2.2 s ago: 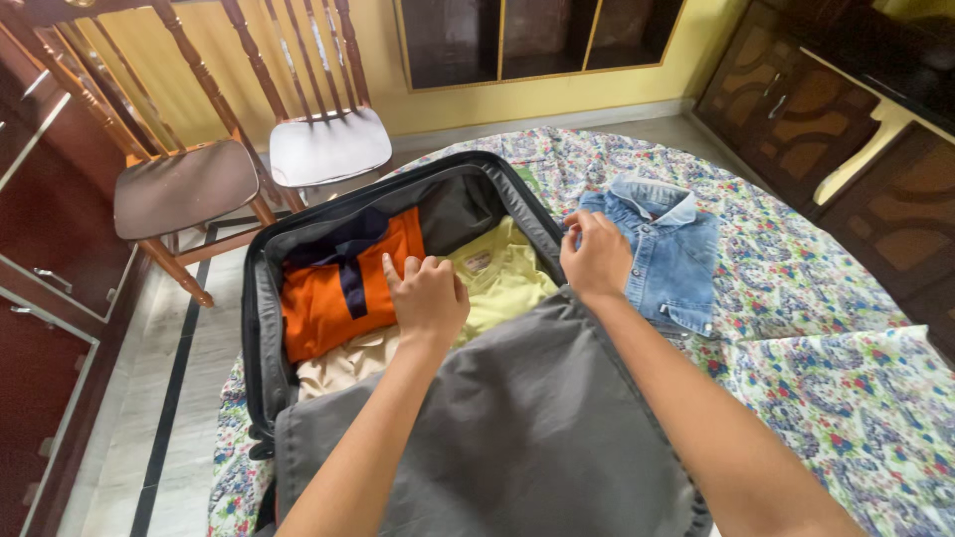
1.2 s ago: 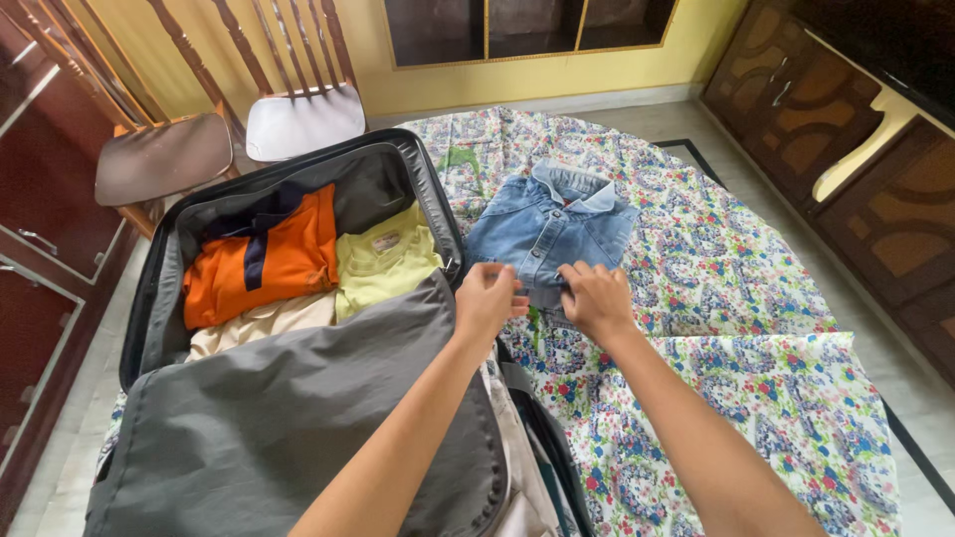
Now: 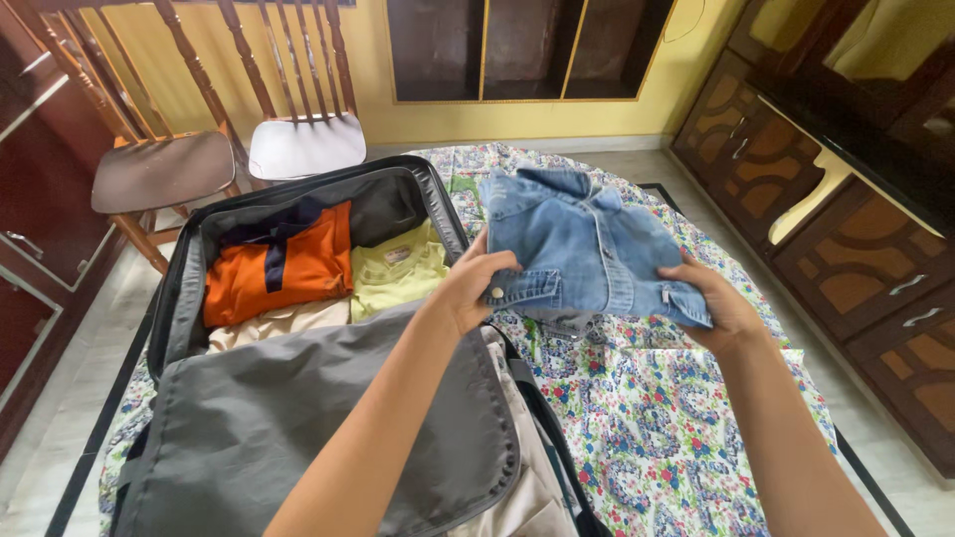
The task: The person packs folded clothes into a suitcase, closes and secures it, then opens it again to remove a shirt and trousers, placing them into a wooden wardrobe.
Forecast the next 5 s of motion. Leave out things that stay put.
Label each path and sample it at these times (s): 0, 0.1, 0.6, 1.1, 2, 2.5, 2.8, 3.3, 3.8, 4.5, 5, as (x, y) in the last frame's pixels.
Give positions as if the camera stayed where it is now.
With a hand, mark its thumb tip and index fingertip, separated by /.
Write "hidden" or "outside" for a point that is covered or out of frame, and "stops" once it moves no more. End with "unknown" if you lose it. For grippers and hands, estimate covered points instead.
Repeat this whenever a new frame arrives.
folded blue denim shirt: (589, 251) (551, 223) (314, 252) (319, 221) (331, 229) (343, 216) stops
folded grey collared shirt: (567, 321) (567, 321) (567, 321) (567, 321) (567, 321) (567, 321) (567, 321) (513, 230) (474, 246) (250, 246) (209, 228)
left hand: (517, 264)/(506, 210) (482, 238)/(481, 186) (283, 275)/(295, 252) (321, 276)/(278, 238) (346, 312)/(328, 267) (352, 305)/(339, 291) (403, 275)/(398, 264) (463, 266)/(467, 261) (439, 250)/(509, 283) (258, 213)/(305, 196) (222, 241)/(237, 235)
right hand: (666, 270)/(656, 254) (640, 241)/(633, 216) (431, 261)/(429, 228) (414, 242)/(417, 211) (423, 292)/(401, 258) (449, 255)/(446, 242) (529, 319)/(540, 276) (552, 295)/(553, 272) (557, 255)/(554, 235) (421, 264)/(426, 257) (358, 243)/(363, 206)

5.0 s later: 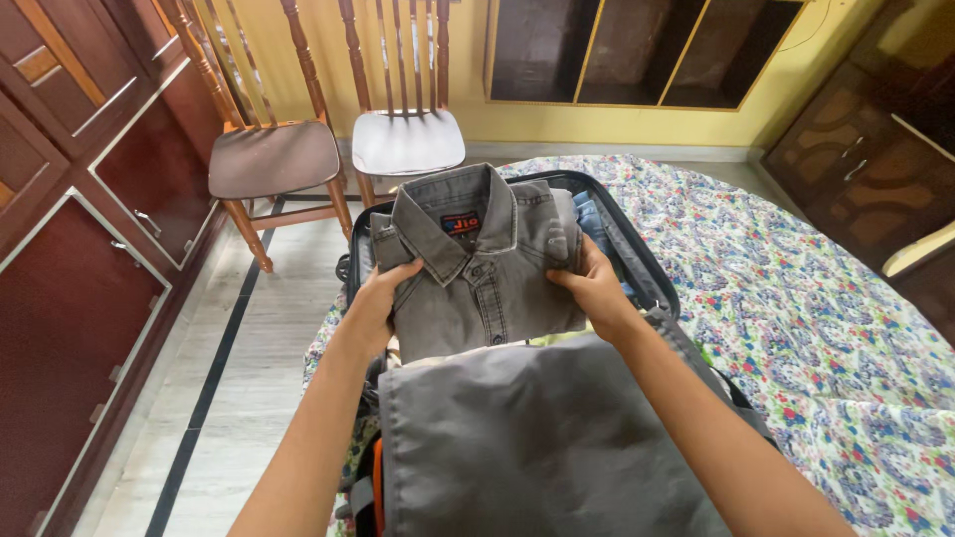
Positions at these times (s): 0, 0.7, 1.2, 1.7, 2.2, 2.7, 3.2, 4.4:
folded grey collared shirt: (477, 272) (477, 289) (478, 302) (478, 302) (478, 302) (478, 302) hidden hidden
grey fabric suitcase divider flap: (552, 447) (552, 447) (552, 447) (571, 480) (583, 474) (559, 417) (504, 286) (509, 294)
left hand: (416, 264)/(422, 256) (415, 276)/(410, 264) (440, 336)/(427, 306) (420, 382)/(392, 350) (413, 462)/(400, 428) (368, 393)/(387, 376) (336, 258)/(362, 243) (434, 396)/(413, 339)
right hand: (550, 276)/(554, 233) (543, 267)/(558, 258) (586, 304)/(591, 295) (672, 362)/(683, 336) (702, 395)/(708, 358) (719, 314)/(695, 311) (668, 191)/(648, 190) (600, 373)/(629, 337)

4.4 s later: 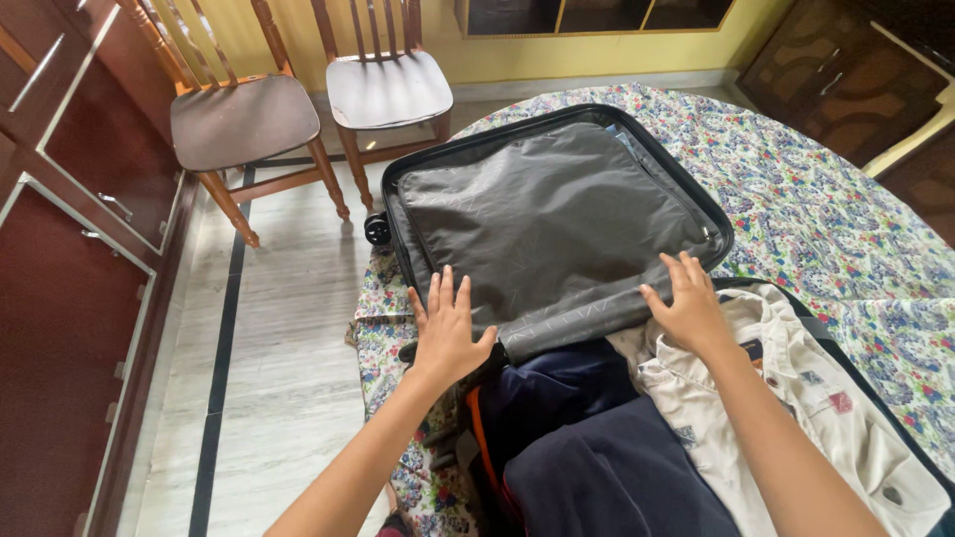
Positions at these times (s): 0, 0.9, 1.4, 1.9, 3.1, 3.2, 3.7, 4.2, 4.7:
grey fabric suitcase divider flap: (552, 224) (573, 289) (580, 283) (578, 235) stops
left hand: (490, 332)/(460, 281) (658, 215)/(677, 180) (629, 237)/(636, 215) (582, 198)/(576, 158) (504, 175)/(518, 167) (496, 177)/(505, 172) (431, 202)/(436, 198) (395, 220)/(398, 205) (420, 267)/(415, 235)
right hand: (644, 291)/(667, 254) (738, 289)/(746, 276) (738, 302)/(748, 305) (725, 291)/(738, 292) (529, 160)/(527, 159) (508, 167)/(507, 165) (441, 185)/(443, 185) (397, 230)/(398, 227) (440, 307)/(439, 305)

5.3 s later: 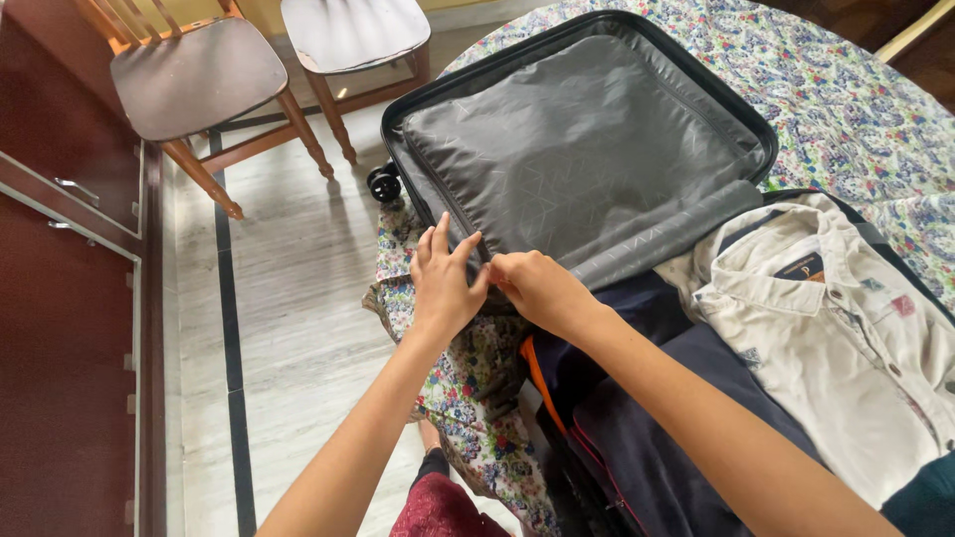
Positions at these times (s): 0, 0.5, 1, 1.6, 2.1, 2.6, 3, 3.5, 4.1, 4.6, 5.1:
black hard-shell suitcase: (664, 268) (664, 268) (664, 268) (651, 247) (624, 244) (615, 234) (615, 226) (616, 202) (625, 198) (615, 204) (628, 213)
left hand: (486, 272)/(476, 235) (488, 280)/(440, 233) (542, 280)/(504, 235) (547, 323)/(506, 299) (541, 366)/(507, 357) (524, 362)/(499, 372) (526, 350)/(490, 363) (531, 332)/(507, 352) (540, 309)/(522, 324) (426, 163)/(416, 180) (448, 167)/(428, 167)
right hand: (493, 281)/(499, 281) (598, 247)/(600, 242) (766, 218)/(782, 185) (847, 215)/(844, 197) (834, 227)/(847, 186) (823, 212)/(823, 187) (833, 211)/(829, 193) (851, 197)/(845, 168) (844, 186)/(836, 169) (796, 64)/(800, 49) (739, 49)/(748, 35)

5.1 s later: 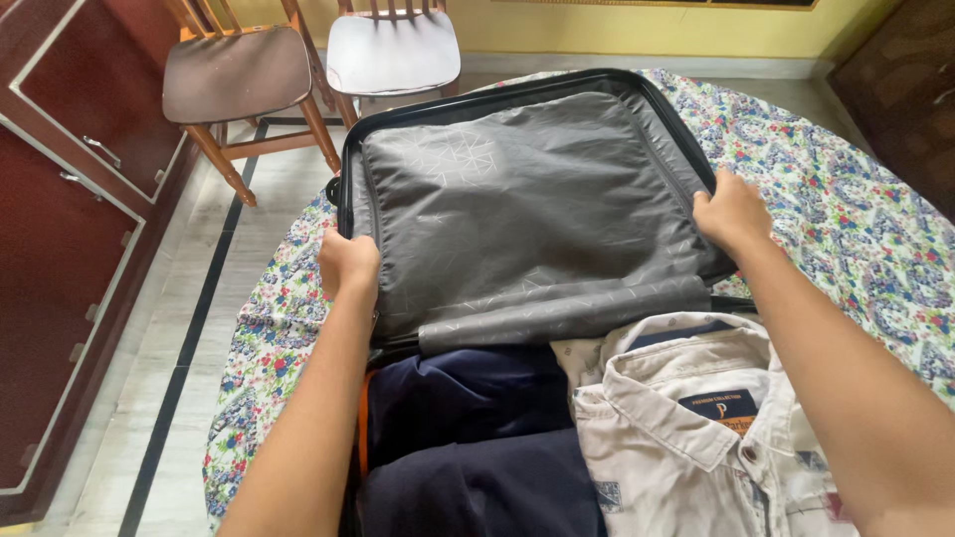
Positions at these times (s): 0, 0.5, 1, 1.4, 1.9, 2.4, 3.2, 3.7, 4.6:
black hard-shell suitcase: (552, 331) (553, 340) (536, 340) (534, 343) (544, 341) (577, 354) (595, 361) (576, 393) (592, 474)
left hand: (351, 242)/(337, 235) (351, 238)/(340, 224) (334, 238)/(317, 210) (334, 180)/(301, 177) (266, 140)/(270, 201) (218, 197)/(248, 192) (262, 431)/(259, 393) (320, 532)/(314, 500) outside
right hand: (700, 194)/(718, 181) (703, 215)/(711, 214) (729, 201)/(735, 200) (726, 177)/(740, 205) (783, 159)/(780, 194) (863, 225)/(869, 217) (912, 291)/(872, 282) outside/(905, 425) outside/(897, 535)

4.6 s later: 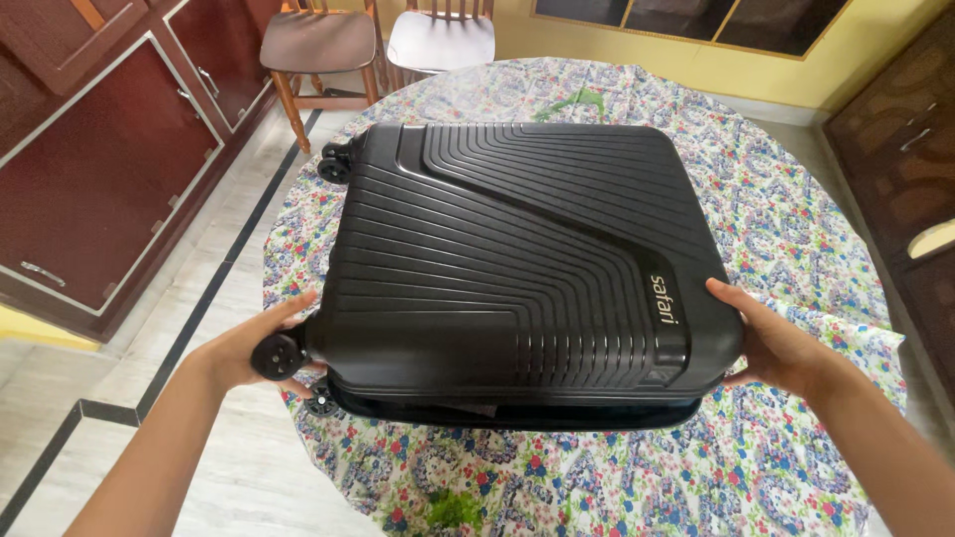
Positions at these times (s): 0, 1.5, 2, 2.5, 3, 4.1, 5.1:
black hard-shell suitcase: (515, 276) (524, 178) (512, 154) (516, 184) (518, 194) (512, 202) (512, 202)
left hand: (309, 291)/(331, 335) (288, 100)/(259, 53) (365, 107)/(352, 79) (404, 106)/(403, 79) (399, 126)/(395, 98) (360, 280)/(362, 304) (436, 295)/(449, 276)
right hand: (719, 281)/(693, 306) (769, 60)/(781, 41) (751, 34)/(769, 25) (576, 203)/(605, 170) (580, 197)/(601, 180) (709, 330)/(717, 347) (600, 295)/(599, 274)

